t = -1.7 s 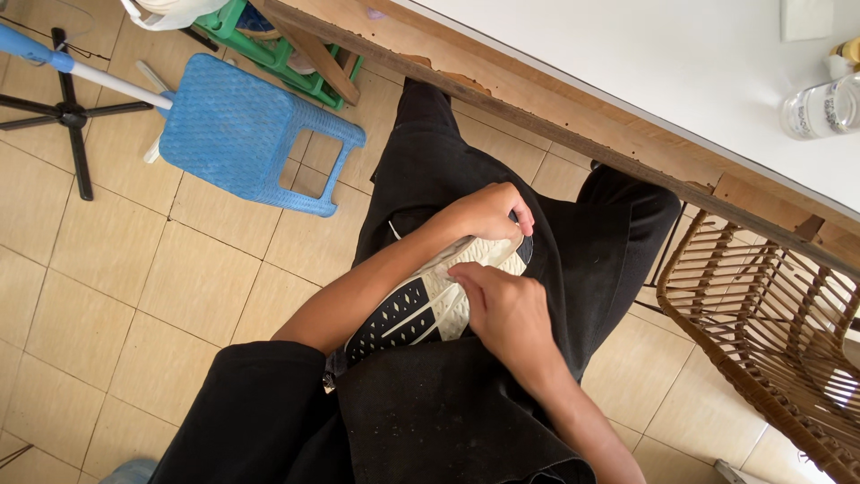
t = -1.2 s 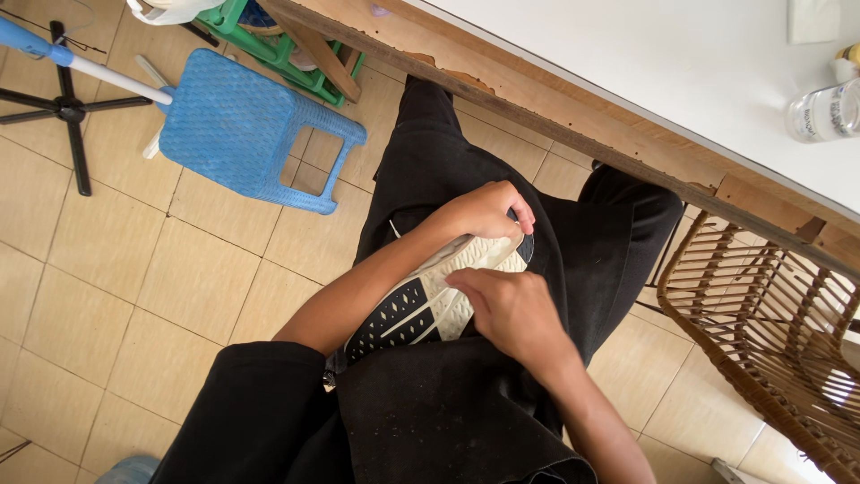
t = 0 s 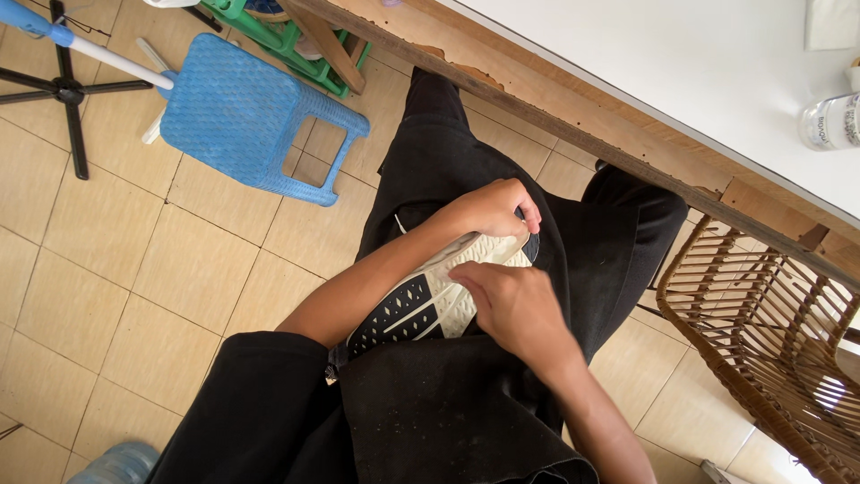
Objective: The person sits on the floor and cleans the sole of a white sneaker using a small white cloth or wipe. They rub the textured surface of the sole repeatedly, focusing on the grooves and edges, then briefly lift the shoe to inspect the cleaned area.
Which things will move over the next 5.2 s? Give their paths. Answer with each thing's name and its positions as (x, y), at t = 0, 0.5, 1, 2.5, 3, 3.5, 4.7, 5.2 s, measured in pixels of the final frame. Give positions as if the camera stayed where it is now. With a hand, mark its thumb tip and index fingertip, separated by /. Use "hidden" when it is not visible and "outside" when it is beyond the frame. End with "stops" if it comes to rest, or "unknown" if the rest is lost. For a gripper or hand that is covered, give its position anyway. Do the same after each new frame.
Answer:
small white wipe: (467, 278) (461, 282) hidden hidden hidden hidden (448, 290) (443, 285)

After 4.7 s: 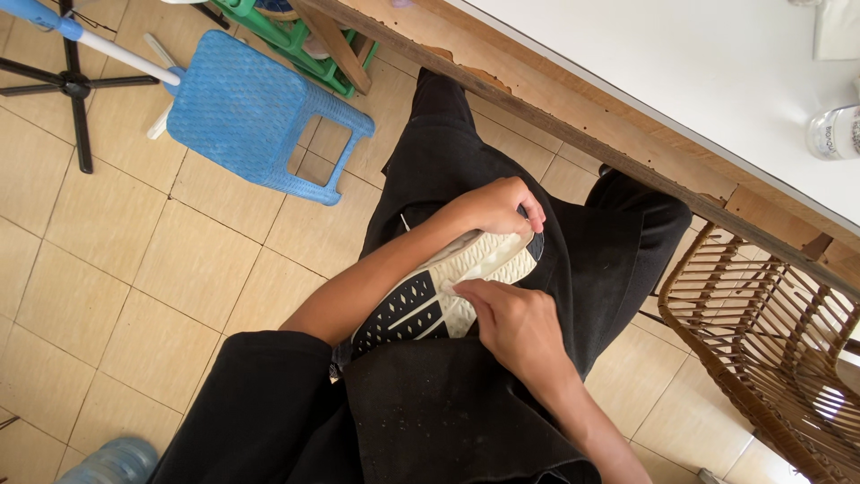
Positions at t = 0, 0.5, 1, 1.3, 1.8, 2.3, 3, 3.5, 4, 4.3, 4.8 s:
small white wipe: (454, 289) (449, 284) (452, 285) (453, 286) (456, 287) hidden hidden (504, 253) (548, 251) (543, 252) (560, 241)
left hand: (526, 238)/(542, 236) (528, 240)/(544, 237) (527, 239)/(544, 238) (528, 240)/(543, 236) (528, 238)/(542, 236) (528, 239)/(543, 237) (527, 239)/(543, 236) (544, 237)/(565, 229) (548, 270)/(551, 255) (542, 271)/(549, 253) (546, 262)/(557, 243)
right hand: (468, 298)/(459, 299) (464, 294)/(453, 295) (461, 286)/(450, 286) (466, 285)/(454, 285) (471, 298)/(461, 294) (465, 289)/(458, 291) (456, 288)/(448, 286) (513, 269)/(508, 259) (556, 267)/(552, 259) (539, 268)/(548, 257) (557, 260)/(557, 254)

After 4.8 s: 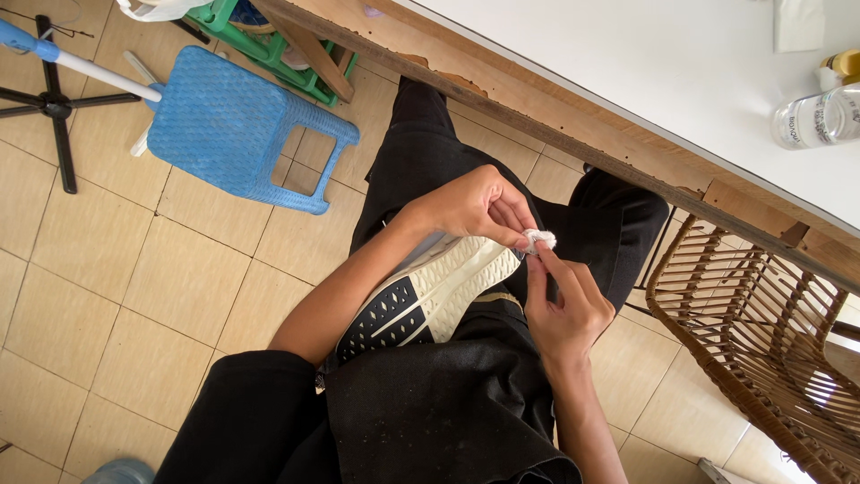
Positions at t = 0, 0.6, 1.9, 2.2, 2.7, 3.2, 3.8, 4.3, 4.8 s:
small white wipe: (539, 241) (529, 242) (429, 279) (449, 276) (440, 279) hidden hidden hidden hidden
left hand: (526, 262)/(536, 243) (522, 267)/(527, 249) (512, 275)/(534, 244) stops
right hand: (536, 259)/(536, 254) (540, 263)/(533, 255) (456, 285)/(441, 291) (466, 285)/(458, 286) (457, 287)/(447, 287) (450, 294)/(438, 293) (449, 290)/(435, 294) (448, 289)/(440, 291) (451, 296)/(441, 297)

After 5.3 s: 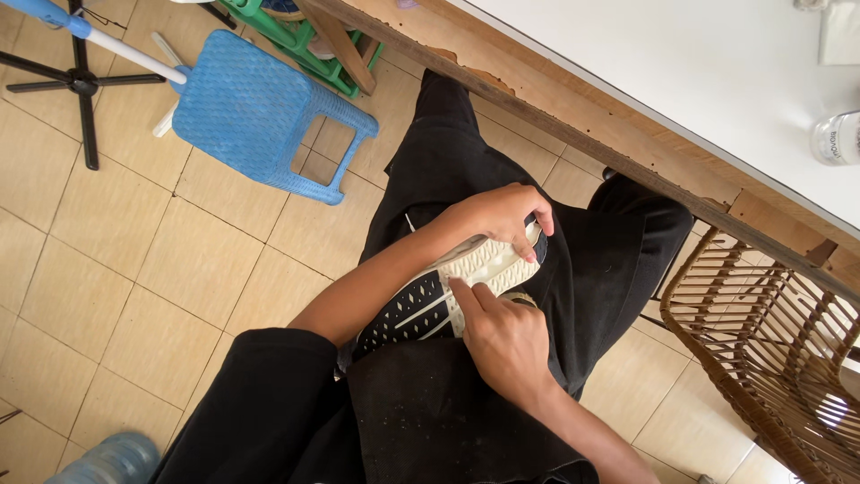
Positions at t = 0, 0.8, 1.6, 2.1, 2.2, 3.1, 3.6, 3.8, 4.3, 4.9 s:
small white wipe: hidden hidden hidden (441, 259) (454, 262) (463, 291) (475, 283) (464, 289) (468, 294) (453, 291)
right hand: (480, 314)/(457, 292) (476, 296)/(459, 301) (482, 283)/(466, 296) (465, 276)/(452, 274) (466, 275)/(456, 271) (474, 298)/(468, 299) (491, 295)/(479, 295) (479, 297)/(467, 295) (489, 302)/(474, 300) (471, 304)/(460, 302)

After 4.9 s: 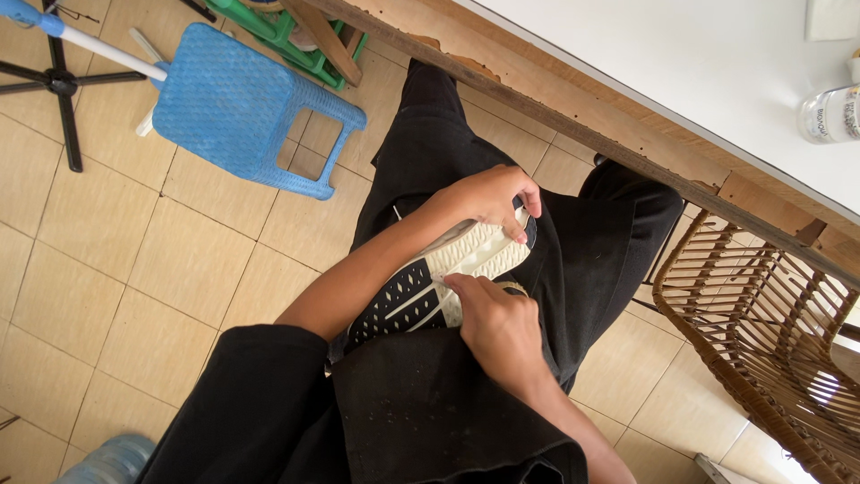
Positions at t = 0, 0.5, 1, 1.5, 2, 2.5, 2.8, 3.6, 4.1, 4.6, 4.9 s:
small white wipe: (442, 282) (456, 279) (452, 289) (447, 285) (462, 293) hidden hidden hidden hidden hidden (468, 291)
right hand: (460, 294)/(449, 293) (468, 289)/(457, 287) (468, 295)/(459, 295) (459, 295)/(447, 291) (475, 300)/(463, 301) (466, 300)/(451, 303) (466, 304)/(450, 305) (472, 299)/(455, 298) (463, 294)/(455, 294) (481, 296)/(475, 302) (478, 298)/(468, 298)

